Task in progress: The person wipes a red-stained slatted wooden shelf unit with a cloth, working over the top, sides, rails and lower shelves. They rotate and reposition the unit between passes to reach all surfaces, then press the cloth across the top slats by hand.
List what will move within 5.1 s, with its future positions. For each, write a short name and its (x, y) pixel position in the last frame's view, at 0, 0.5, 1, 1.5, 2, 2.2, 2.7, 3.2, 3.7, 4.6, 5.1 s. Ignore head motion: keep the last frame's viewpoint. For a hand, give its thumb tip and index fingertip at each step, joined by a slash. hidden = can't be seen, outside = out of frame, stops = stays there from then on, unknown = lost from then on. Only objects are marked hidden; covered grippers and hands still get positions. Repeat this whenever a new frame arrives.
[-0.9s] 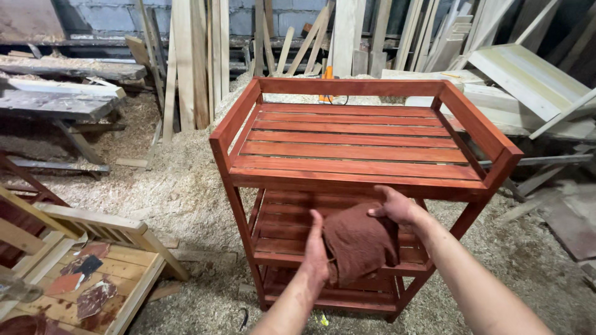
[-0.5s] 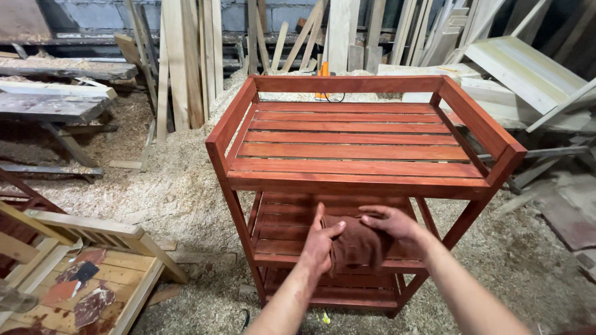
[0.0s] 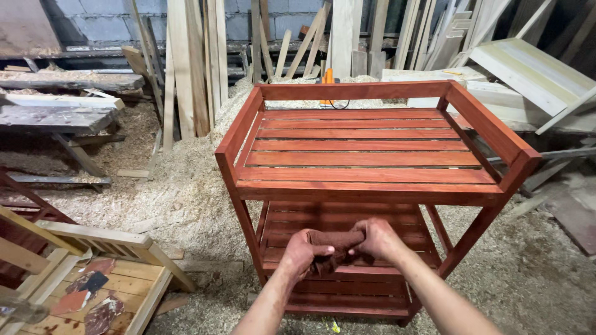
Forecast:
reddish-brown wiping cloth: (333, 248) (338, 250) (345, 229) (375, 200) (421, 154) (448, 142) (469, 130) (452, 115) (485, 145) (497, 240) (455, 128)
left hand: (332, 248)/(330, 239) (275, 214)/(306, 208) (296, 211)/(346, 204) (340, 184)/(378, 174) (408, 145)/(420, 140) (445, 132)/(431, 117) (478, 113)/(465, 104) (449, 93)/(441, 86) (506, 147)/(492, 119) (507, 236)/(504, 243) (458, 119)/(474, 104)
right hand: (352, 253)/(354, 238) (356, 242)/(349, 228) (344, 203)/(349, 181) (368, 169)/(375, 158) (481, 125)/(487, 114) (519, 126)/(522, 116) (508, 148)/(533, 120) (512, 150)/(534, 129) (588, 166)/outside (589, 204)/outside (530, 195)/(594, 173)

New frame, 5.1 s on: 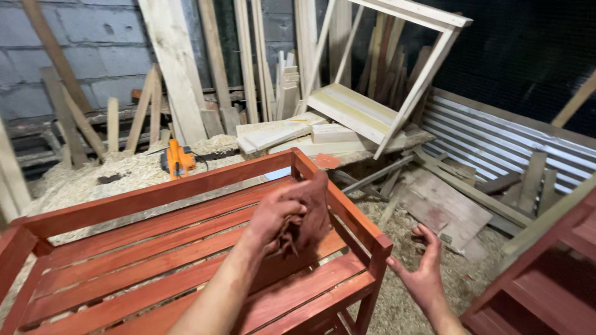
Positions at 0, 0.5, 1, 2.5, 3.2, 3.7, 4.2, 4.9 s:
reddish-brown wiping cloth: (304, 218) (369, 198) (348, 204) (377, 224) (288, 316) (163, 298) (178, 293) (183, 306)
left hand: (302, 209)/(312, 187) (360, 218)/(385, 198) (334, 226)/(359, 208) (378, 242)/(389, 234) (265, 308)/(279, 282) (157, 299)/(145, 259) (201, 296)/(199, 263) (186, 284)/(164, 251)
right hand: (387, 260)/(421, 225) (401, 256)/(435, 223) (408, 236)/(442, 206) (440, 244)/(469, 211) (345, 266)/(352, 238) (233, 289)/(239, 244) (218, 281)/(217, 237) (210, 280)/(214, 236)

